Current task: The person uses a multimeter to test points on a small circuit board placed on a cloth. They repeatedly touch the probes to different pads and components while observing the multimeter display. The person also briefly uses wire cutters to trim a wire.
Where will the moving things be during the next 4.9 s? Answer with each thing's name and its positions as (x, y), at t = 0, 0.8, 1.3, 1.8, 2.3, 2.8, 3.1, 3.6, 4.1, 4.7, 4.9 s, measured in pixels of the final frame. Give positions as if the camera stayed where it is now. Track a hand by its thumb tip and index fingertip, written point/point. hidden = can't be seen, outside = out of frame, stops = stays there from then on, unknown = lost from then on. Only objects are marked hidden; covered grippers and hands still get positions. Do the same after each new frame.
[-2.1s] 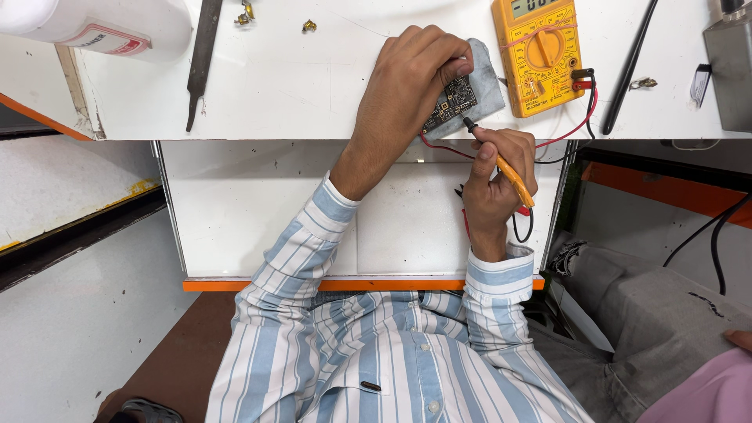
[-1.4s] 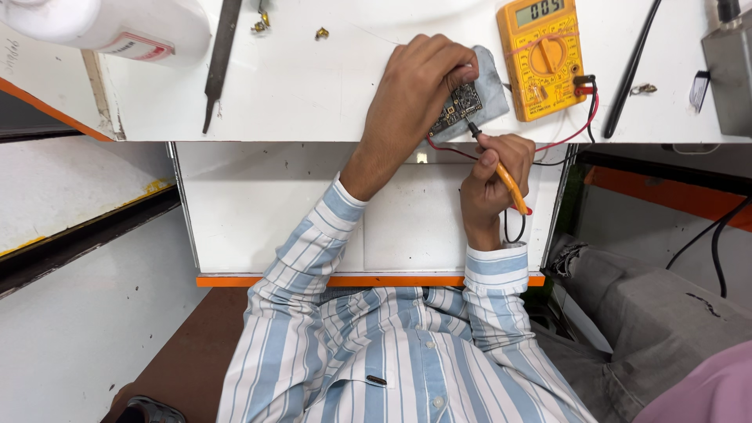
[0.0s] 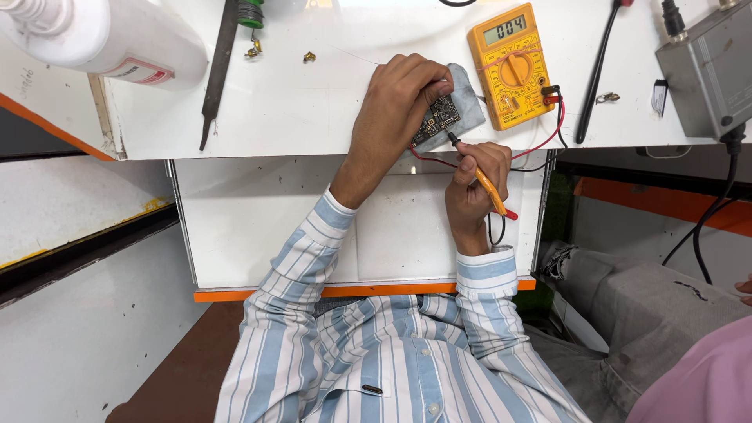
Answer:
orange-handled black test probe: (481, 176) (488, 174) (505, 180) (484, 195) (481, 223) (487, 239) (473, 235) (466, 242) (466, 233) (500, 226) (575, 165)
red-wired needle test probe: (418, 120) (418, 117) (405, 89) (435, 184) (425, 209) (412, 191) (412, 188) (411, 186) (414, 188) stops
left hand: (449, 87)/(443, 81) (449, 90)/(438, 85) (436, 79)/(431, 73) (430, 201)/(432, 186) (429, 224)/(422, 204) (413, 200)/(409, 183) (412, 199)/(408, 181) (411, 196)/(408, 181) (409, 198)/(410, 184) (406, 199)/(409, 188) (414, 196)/(413, 184)
right hand: (467, 153)/(463, 147) (475, 154)/(469, 147) (501, 166)/(490, 150) (454, 195)/(466, 180) (439, 211)/(456, 206) (509, 254)/(464, 232) (481, 242)/(445, 224) (480, 254)/(441, 238) (474, 244)/(440, 226) (513, 223)/(478, 195) (554, 142)/(550, 140)

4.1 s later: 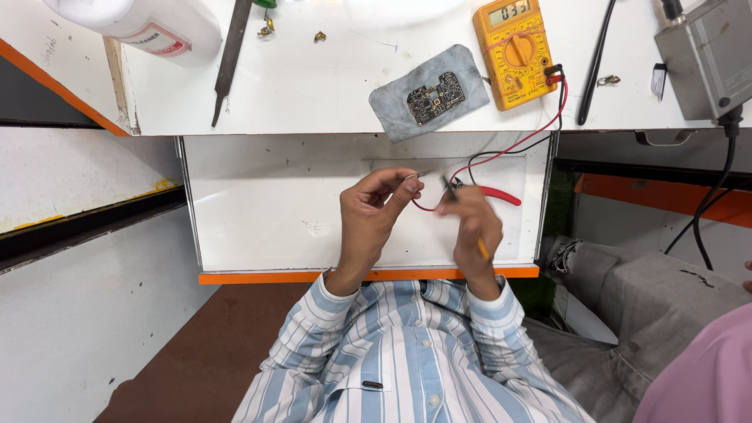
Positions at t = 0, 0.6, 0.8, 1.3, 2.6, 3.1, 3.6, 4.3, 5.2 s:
orange-handled black test probe: (469, 220) (503, 211) (576, 151) (556, 44) (568, 42) (553, 38) (551, 40) (552, 34) (565, 35)
red-wired needle test probe: (417, 176) (417, 178) (420, 177) (492, 85) stops
left hand: (413, 186)/(414, 173) (410, 187)/(413, 178) (418, 183)/(417, 173) (498, 141)/(514, 126) (515, 122)/(524, 112) (519, 123)/(525, 110) (517, 126)/(526, 112) (517, 121)/(529, 104) (522, 117)/(529, 102)
right hand: (476, 229)/(443, 214) (515, 208)/(481, 183) (555, 128)/(551, 127) (533, 53)/(539, 39) (522, 56)/(545, 44) (548, 58)/(534, 35) (526, 62)/(542, 40) (510, 48)/(528, 33) (521, 37)/(540, 35)

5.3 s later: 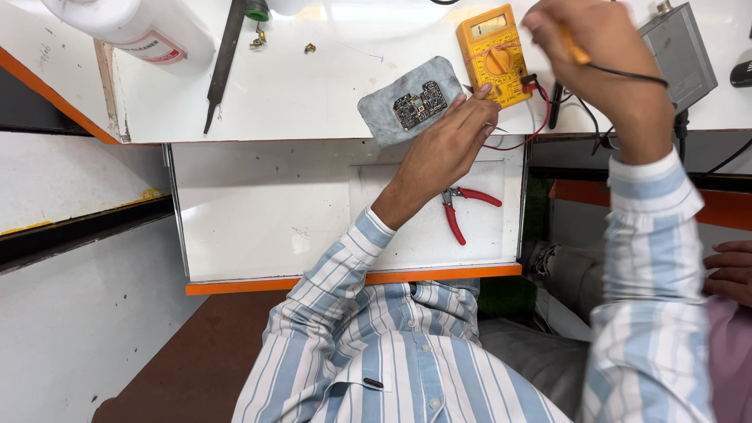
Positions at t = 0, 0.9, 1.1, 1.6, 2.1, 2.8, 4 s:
orange-handled black test probe: (565, 35) (504, 149) (505, 155) (499, 161) (498, 160) (484, 163) (478, 168)
red-wired needle test probe: (468, 90) (403, 102) (408, 102) (408, 110) stops
left hand: (498, 124)/(501, 111) (414, 105)/(415, 91) (418, 98)/(418, 86) (426, 104)/(424, 92) (429, 108)/(427, 96) (425, 110)/(427, 97) (423, 114)/(427, 100)
right hand: (529, 21)/(534, 27) (489, 134)/(485, 122) (488, 140)/(484, 131) (483, 144)/(480, 136) (481, 144)/(477, 138) (460, 140)/(457, 142) (454, 143)/(454, 146)

